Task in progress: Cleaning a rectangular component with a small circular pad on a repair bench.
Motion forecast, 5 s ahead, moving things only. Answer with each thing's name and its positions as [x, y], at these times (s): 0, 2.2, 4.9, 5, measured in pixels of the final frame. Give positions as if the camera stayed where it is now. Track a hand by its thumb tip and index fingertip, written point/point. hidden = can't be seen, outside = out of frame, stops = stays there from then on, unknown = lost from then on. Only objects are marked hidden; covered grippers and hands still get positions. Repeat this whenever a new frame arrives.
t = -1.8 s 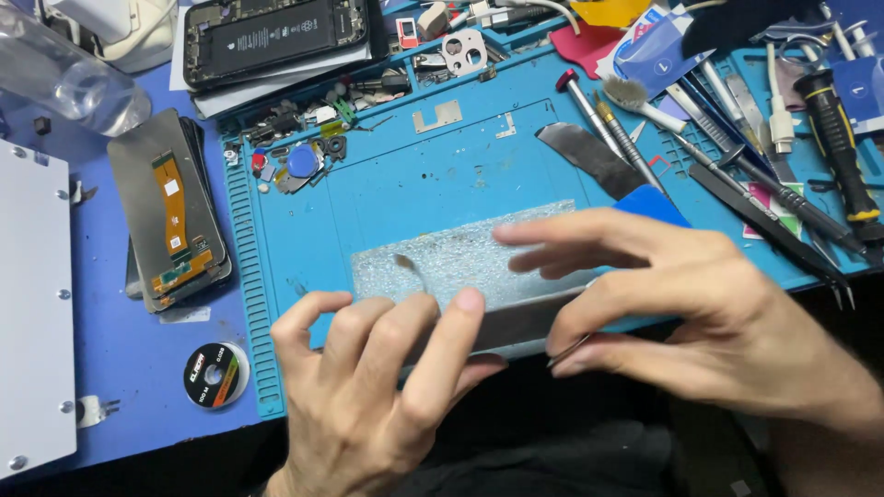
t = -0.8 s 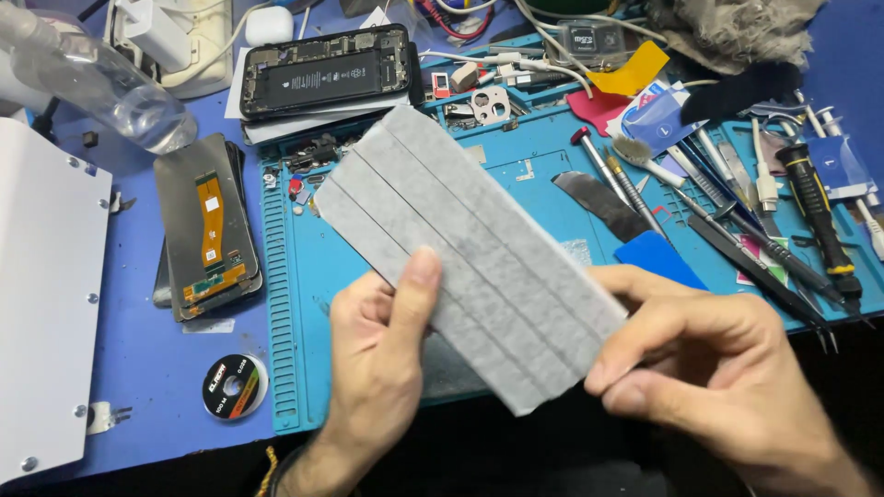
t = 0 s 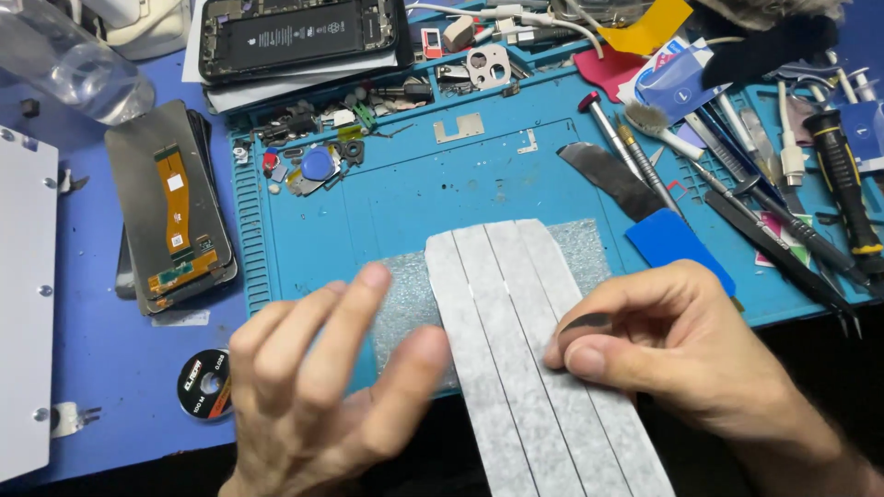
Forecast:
rectangular screen panel with grey-white striped backing: [539, 376] [450, 327] [454, 340] [455, 341]
small circular pad: [586, 324] hidden [502, 328] [487, 298]
left hand: [430, 344]/[429, 339] [448, 357]/[476, 332] [450, 382]/[476, 353] [449, 385]/[478, 351]

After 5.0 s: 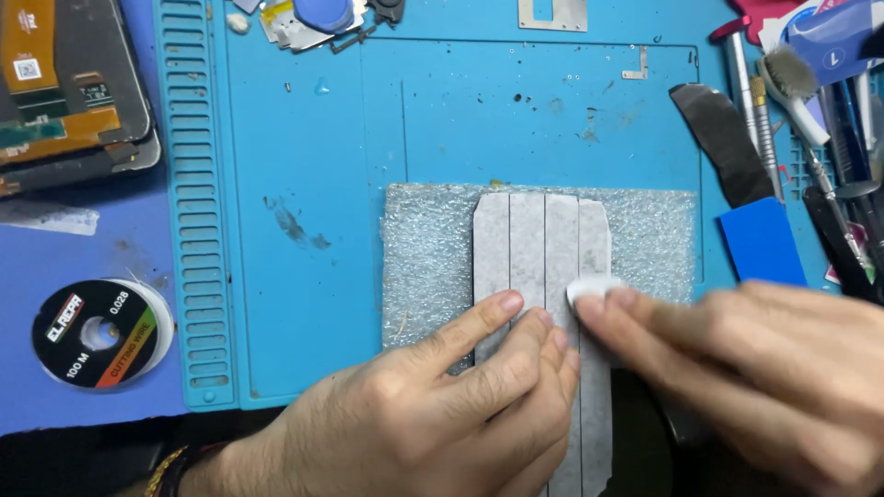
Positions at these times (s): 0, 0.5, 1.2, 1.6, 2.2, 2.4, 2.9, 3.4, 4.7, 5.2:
rectangular screen panel with grey-white striped backing: [543, 345] [542, 346] [537, 359] [528, 359] [527, 358] [533, 358] [532, 362] [537, 368] [532, 371] [530, 373]
small circular pad: [593, 291] [597, 339] [588, 282] [570, 239] [573, 233] [577, 257] [585, 296] [589, 221] [564, 222] [570, 344]
left hand: [548, 418]/[566, 360] [551, 413]/[553, 375] [543, 429]/[539, 402] [538, 431]/[530, 411] [541, 430]/[526, 421] [544, 433]/[535, 409] [546, 436]/[526, 421] [537, 439]/[547, 404] [546, 437]/[521, 448] [548, 443]/[531, 446]
right hand: [667, 420]/[593, 302] [673, 402]/[588, 330] [667, 486]/[582, 285] [641, 407]/[572, 252] [626, 299]/[574, 239] [637, 300]/[581, 252] [668, 366]/[589, 283] [643, 275]/[593, 232] [624, 288]/[569, 237] [651, 404]/[576, 315]

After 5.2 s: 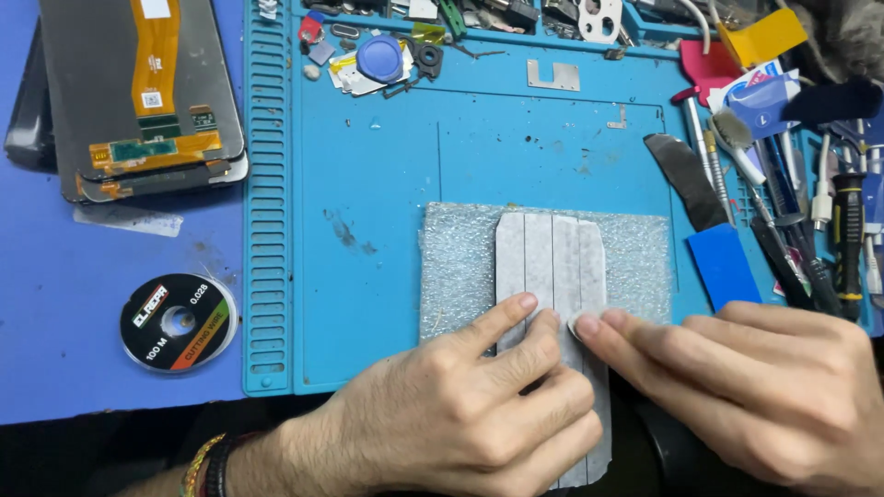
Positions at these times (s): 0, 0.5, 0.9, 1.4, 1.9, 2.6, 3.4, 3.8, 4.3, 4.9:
small circular pad: [584, 324] [573, 236] [576, 293] [561, 241] [564, 315] [557, 305] [554, 314] [576, 358] [591, 345] [567, 279]
left hand: [573, 397]/[552, 412] [574, 398]/[540, 418] [576, 404]/[542, 414] [571, 403]/[533, 423] [567, 409]/[544, 415] [561, 411]/[541, 416] [550, 429]/[528, 423] [561, 413]/[534, 420] [567, 412]/[530, 427] [557, 418]/[533, 423]
right hand: [649, 367]/[588, 302] [619, 281]/[575, 244] [628, 330]/[576, 284] [603, 274]/[568, 245] [615, 349]/[568, 297] [606, 333]/[559, 285] [608, 371]/[562, 311] [638, 391]/[579, 333] [645, 401]/[593, 342] [608, 316]/[568, 276]

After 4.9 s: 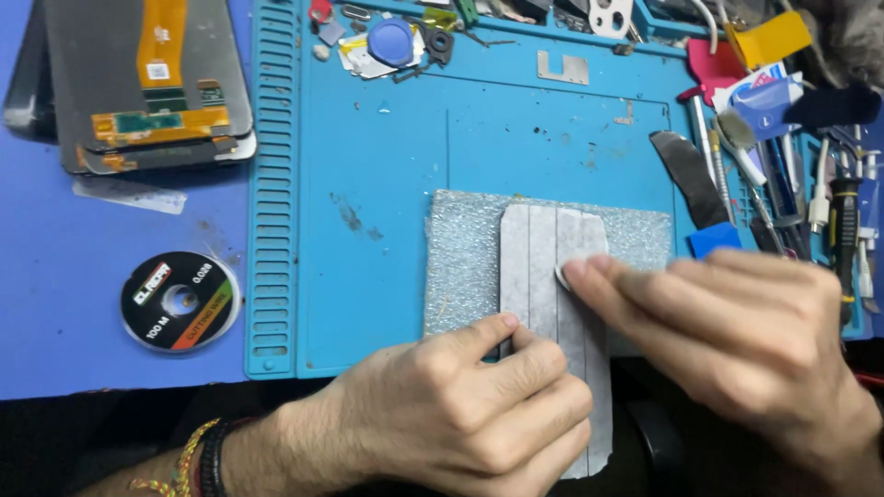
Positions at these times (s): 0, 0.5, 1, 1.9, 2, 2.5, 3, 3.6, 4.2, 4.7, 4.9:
small circular pad: [572, 272] [546, 216] [553, 275] [541, 319] [542, 266] [534, 308] [527, 221] [515, 230] [521, 220] [526, 281] [527, 249]
right hand: [613, 309]/[572, 270] [592, 236]/[553, 219] [596, 291]/[556, 251] [593, 360]/[551, 298] [591, 287]/[551, 255] [582, 332]/[545, 287] [565, 251]/[532, 229] [555, 256]/[525, 235] [553, 231]/[530, 217] [578, 302]/[533, 256] [572, 270]/[533, 240]

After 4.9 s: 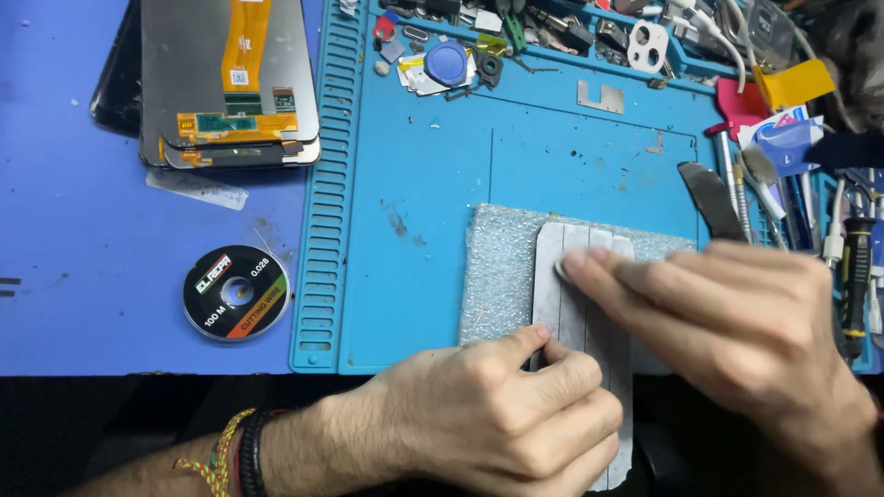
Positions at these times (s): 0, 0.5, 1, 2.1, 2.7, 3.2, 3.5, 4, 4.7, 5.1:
small circular pad: [569, 265] [571, 227] [579, 257] [555, 294] [557, 254] [551, 346] [545, 341] [546, 245] [547, 252] [547, 315]
left hand: [596, 427]/[570, 424] [593, 422]/[563, 427] [593, 423]/[567, 423] [599, 428]/[570, 430] [595, 423]/[558, 434] [603, 431]/[566, 443] [595, 431]/[563, 441] [593, 430]/[556, 444] [594, 449]/[556, 435] [585, 442]/[549, 431]
right hand: [612, 288]/[576, 257] [599, 244]/[576, 232] [618, 260]/[580, 240] [585, 313]/[566, 283] [598, 302]/[565, 263] [593, 371]/[561, 318] [602, 383]/[564, 322] [579, 272]/[555, 252] [576, 291]/[554, 258] [581, 353]/[551, 302]

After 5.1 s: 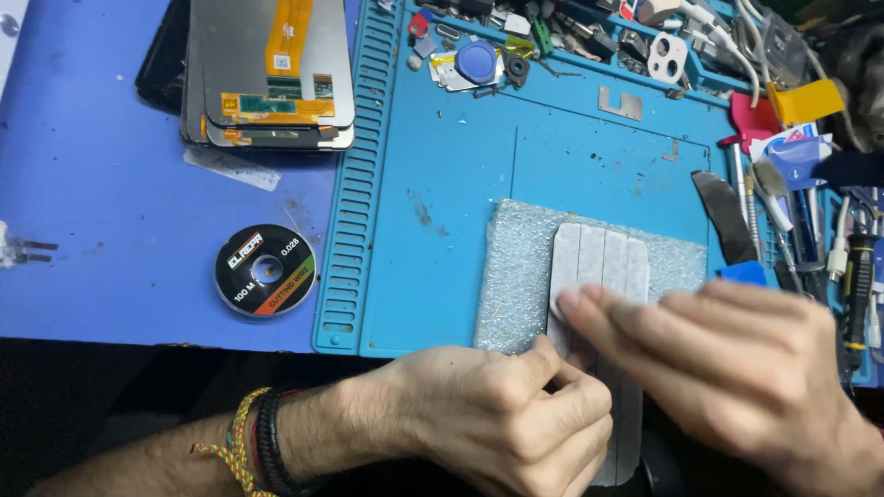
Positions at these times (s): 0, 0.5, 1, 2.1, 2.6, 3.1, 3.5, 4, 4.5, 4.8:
small circular pad: [565, 302] [555, 277] [561, 307] [570, 262] [551, 323] [559, 264] [564, 255] [568, 272] [572, 333] [591, 279]
left hand: [597, 428]/[560, 419] [591, 392]/[555, 424] [593, 402]/[557, 428] [594, 382]/[555, 429] [600, 423]/[563, 425] [597, 386]/[555, 431] [596, 379]/[557, 427] [599, 390]/[561, 425] [602, 409]/[556, 422] [604, 408]/[557, 428]
right hand: [598, 340]/[570, 290] [591, 309]/[565, 270] [598, 344]/[569, 295] [612, 295]/[576, 258] [601, 356]/[558, 310] [594, 304]/[565, 263] [596, 302]/[570, 263] [615, 299]/[575, 262] [621, 364]/[579, 315] [634, 318]/[597, 282]

